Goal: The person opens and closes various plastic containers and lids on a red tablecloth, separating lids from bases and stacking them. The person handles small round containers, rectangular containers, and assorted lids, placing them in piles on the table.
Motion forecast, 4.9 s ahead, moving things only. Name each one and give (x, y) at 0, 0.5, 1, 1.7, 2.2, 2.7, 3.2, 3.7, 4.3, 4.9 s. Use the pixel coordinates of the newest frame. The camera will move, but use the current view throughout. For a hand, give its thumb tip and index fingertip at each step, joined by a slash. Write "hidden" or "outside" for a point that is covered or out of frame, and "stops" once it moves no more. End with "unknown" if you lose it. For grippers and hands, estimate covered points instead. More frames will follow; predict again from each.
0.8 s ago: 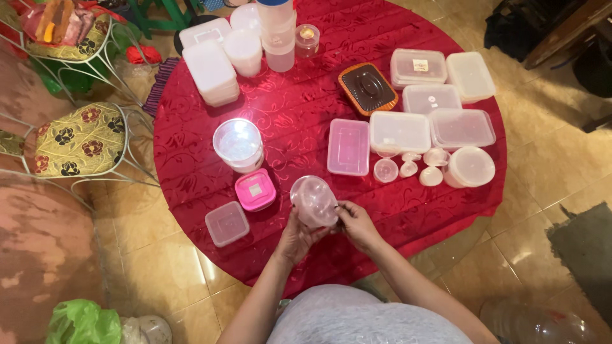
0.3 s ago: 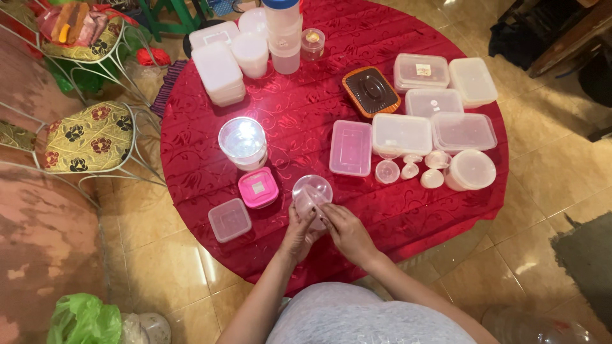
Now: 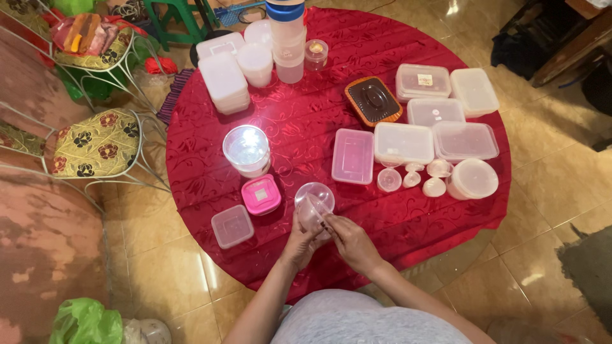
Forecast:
clear round plastic container: (310, 216) (315, 215) (315, 213) (318, 215) (314, 214) (317, 217) (314, 216) (323, 220) (349, 225) (347, 221)
clear round plastic lid: (318, 212) (322, 213) (321, 210) (324, 214) (321, 211) (339, 206) (354, 203) (349, 235) hidden hidden
left hand: (321, 227)/(307, 202) (324, 230)/(309, 203) (325, 228)/(311, 203) (328, 230)/(311, 199) (323, 229)/(306, 201) (308, 227)/(311, 204) (289, 211)/(307, 205) (298, 217)/(317, 215) (304, 219)/(300, 217) (306, 212)/(304, 208)
right hand: (329, 229)/(325, 215) (337, 223)/(333, 215) (337, 228)/(331, 214) (338, 221)/(334, 210) (333, 228)/(327, 214) (350, 209)/(348, 199) (364, 206)/(365, 198) (346, 220)/(344, 217) (362, 227)/(365, 210) (333, 223)/(328, 211)

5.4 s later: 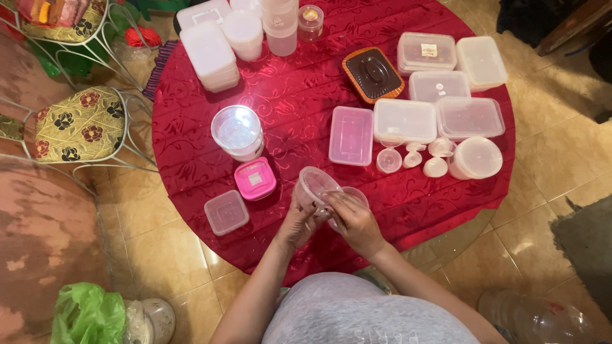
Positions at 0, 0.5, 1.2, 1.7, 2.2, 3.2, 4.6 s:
clear round plastic container: (349, 207) (349, 207) (349, 207) (349, 207) (349, 207) (349, 207) (328, 213)
clear round plastic container: (315, 192) (315, 193) (315, 197) (319, 198) (322, 201) (313, 204) (314, 202)
clear round plastic lid: (320, 186) (321, 187) (324, 193) (331, 194) (330, 198) (345, 188) (346, 186)
left hand: (313, 206)/(304, 175) (317, 206)/(305, 176) (335, 218)/(310, 175) (331, 223)/(310, 177) (312, 208)/(311, 182) (301, 207)/(302, 187) (296, 202)/(294, 194)
right hand: (328, 217)/(324, 195) (332, 212)/(329, 196) (326, 204)/(327, 186) (344, 189)/(341, 181) (325, 223)/(329, 183) (360, 188)/(351, 182) (343, 215)/(346, 209)

